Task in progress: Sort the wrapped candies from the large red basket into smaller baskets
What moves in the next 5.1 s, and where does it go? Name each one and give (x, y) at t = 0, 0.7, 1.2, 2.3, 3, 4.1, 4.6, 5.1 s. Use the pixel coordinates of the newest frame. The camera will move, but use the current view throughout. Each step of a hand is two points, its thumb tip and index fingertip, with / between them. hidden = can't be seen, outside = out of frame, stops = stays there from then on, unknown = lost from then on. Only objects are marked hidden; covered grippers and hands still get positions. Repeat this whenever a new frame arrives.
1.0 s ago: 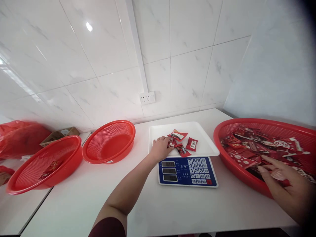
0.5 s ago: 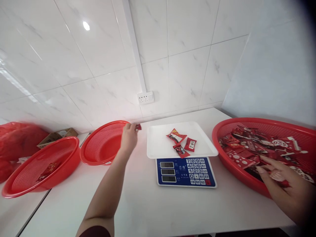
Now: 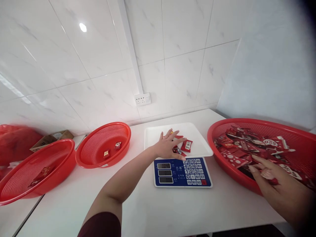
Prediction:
handful of red wrapped candies: (181, 146) (171, 135) (113, 151) (108, 151) stops
plain red square candy packet: hidden hidden hidden hidden (245, 127) (165, 133) stops
left hand: (186, 161)/(187, 139) (171, 137)/(170, 134) (123, 137)/(118, 133) (125, 143)/(132, 138) (121, 141)/(127, 138) (124, 145)/(129, 142) (130, 146)/(134, 142) (131, 148)/(133, 143)
right hand: (250, 168)/(250, 158) (250, 167)/(248, 158) (249, 165)/(250, 154) (224, 148)/(219, 141) (240, 130)/(239, 126) (267, 151)/(269, 153) unknown

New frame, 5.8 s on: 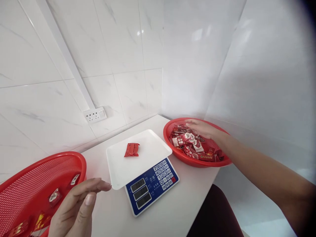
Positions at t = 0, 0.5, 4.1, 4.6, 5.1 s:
left hand: (89, 192)/(93, 182) (96, 192)/(98, 184) unknown

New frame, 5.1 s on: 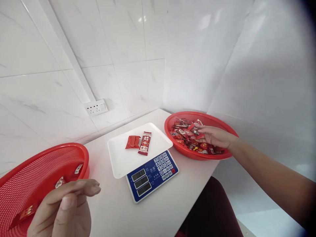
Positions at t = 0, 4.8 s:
left hand: (73, 191)/(80, 185) (83, 180)/(86, 178)
right hand: (196, 132)/(192, 130) (204, 124)/(202, 128)

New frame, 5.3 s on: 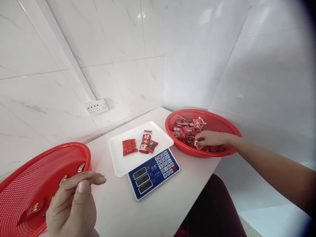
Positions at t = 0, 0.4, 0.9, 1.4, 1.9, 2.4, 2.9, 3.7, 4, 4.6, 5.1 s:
red candy with round white label: (198, 144) (184, 122) (146, 139) (192, 134) (191, 138) (194, 138) (194, 140) hidden hidden hidden hidden
red candy packet with yellow print: (189, 136) (179, 131) (139, 147) (138, 150) (138, 150) (138, 150) (144, 143) (206, 134) hidden hidden hidden
right hand: (199, 144)/(201, 146) (184, 121)/(185, 123) (147, 138)/(143, 139) (190, 134)/(192, 134) (190, 141)/(192, 139) (189, 141)/(190, 136) (190, 142)/(188, 137) (193, 141)/(190, 144) (208, 133)/(203, 130) stops

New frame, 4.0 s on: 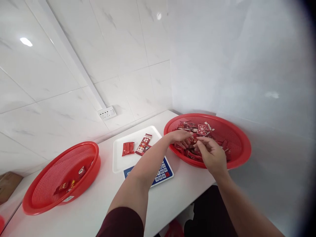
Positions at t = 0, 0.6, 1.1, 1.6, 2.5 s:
small red and black candy: hidden hidden hidden (189, 137) (134, 152)
left hand: (191, 143)/(189, 141) (191, 145)/(189, 142) (196, 128)/(194, 127) (191, 132)/(191, 134) (136, 154)/(135, 146)

